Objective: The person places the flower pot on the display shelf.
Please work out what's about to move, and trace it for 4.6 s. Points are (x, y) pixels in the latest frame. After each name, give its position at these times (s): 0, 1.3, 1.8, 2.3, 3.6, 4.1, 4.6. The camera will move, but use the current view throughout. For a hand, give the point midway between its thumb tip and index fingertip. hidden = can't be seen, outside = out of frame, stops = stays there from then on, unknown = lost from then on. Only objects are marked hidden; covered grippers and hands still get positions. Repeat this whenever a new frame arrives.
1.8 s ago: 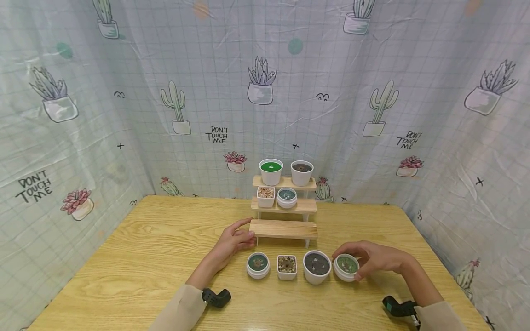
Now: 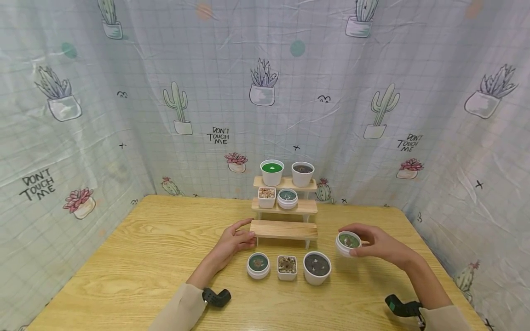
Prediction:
small round white pot with green top: (348, 243) (341, 229) (337, 220) (331, 211) (311, 198) stops
right hand: (344, 241) (336, 228) (332, 219) (326, 210) (309, 197) stops

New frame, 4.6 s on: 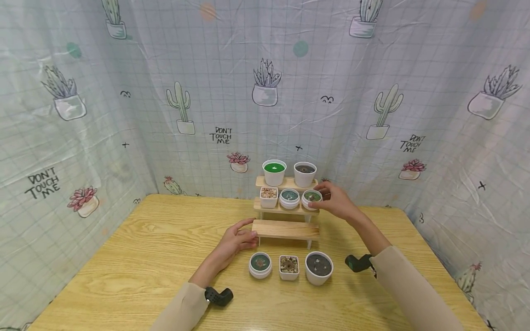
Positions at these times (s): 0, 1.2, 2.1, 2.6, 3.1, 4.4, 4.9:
right hand: (311, 198) (311, 198) (330, 207) (329, 229) (321, 243) (314, 262) (312, 267)

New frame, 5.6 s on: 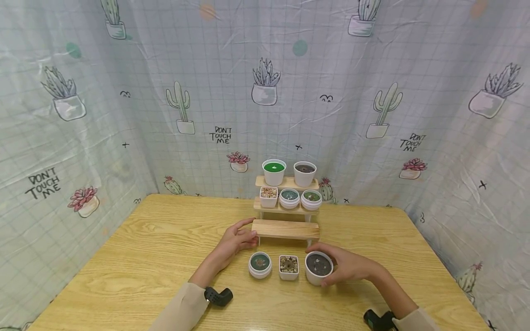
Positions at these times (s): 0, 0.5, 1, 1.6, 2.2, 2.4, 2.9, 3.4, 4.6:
large round white pot with dark gray top: (319, 268) (318, 267) (318, 267) (319, 267) (319, 266) (319, 266) (319, 264) (321, 262) (312, 240)

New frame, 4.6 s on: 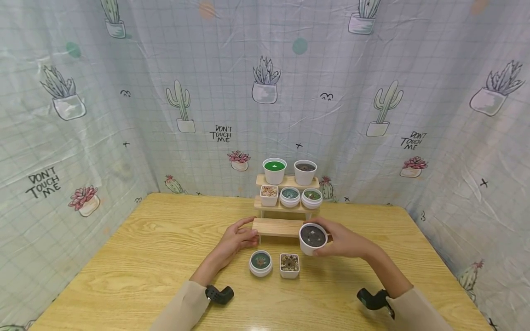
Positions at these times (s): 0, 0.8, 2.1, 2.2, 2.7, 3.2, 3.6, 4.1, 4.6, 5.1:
large round white pot with dark gray top: (313, 239) (295, 221) (273, 218) (270, 219) (267, 219) stops
right hand: (306, 238) (291, 220) (270, 218) (268, 218) (266, 218) (265, 218) (266, 220) (267, 221) stops

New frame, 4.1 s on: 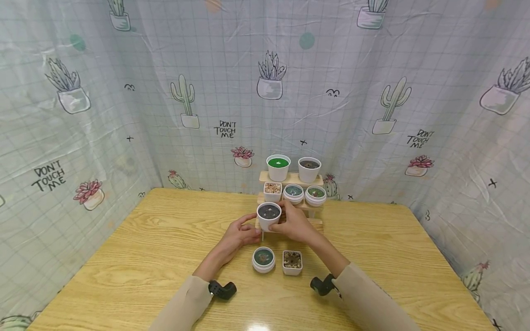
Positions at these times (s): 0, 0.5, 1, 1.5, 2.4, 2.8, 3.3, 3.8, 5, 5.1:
right hand: (270, 218) (271, 218) (274, 219) (286, 224) (291, 248) (291, 252) (290, 257) (289, 260) stops

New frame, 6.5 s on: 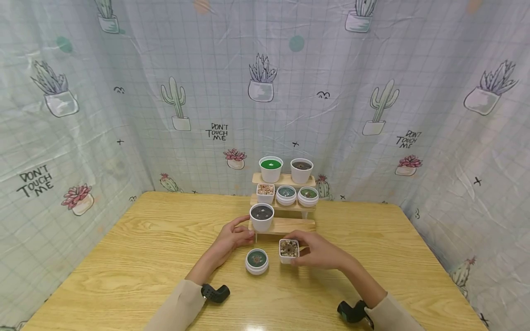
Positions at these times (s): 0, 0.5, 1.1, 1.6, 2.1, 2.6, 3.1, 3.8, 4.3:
square white pot with brown pebbles: (289, 251) (289, 242) (288, 228) (287, 222) (285, 222) stops
right hand: (285, 253) (285, 243) (286, 229) (285, 224) (284, 222) stops

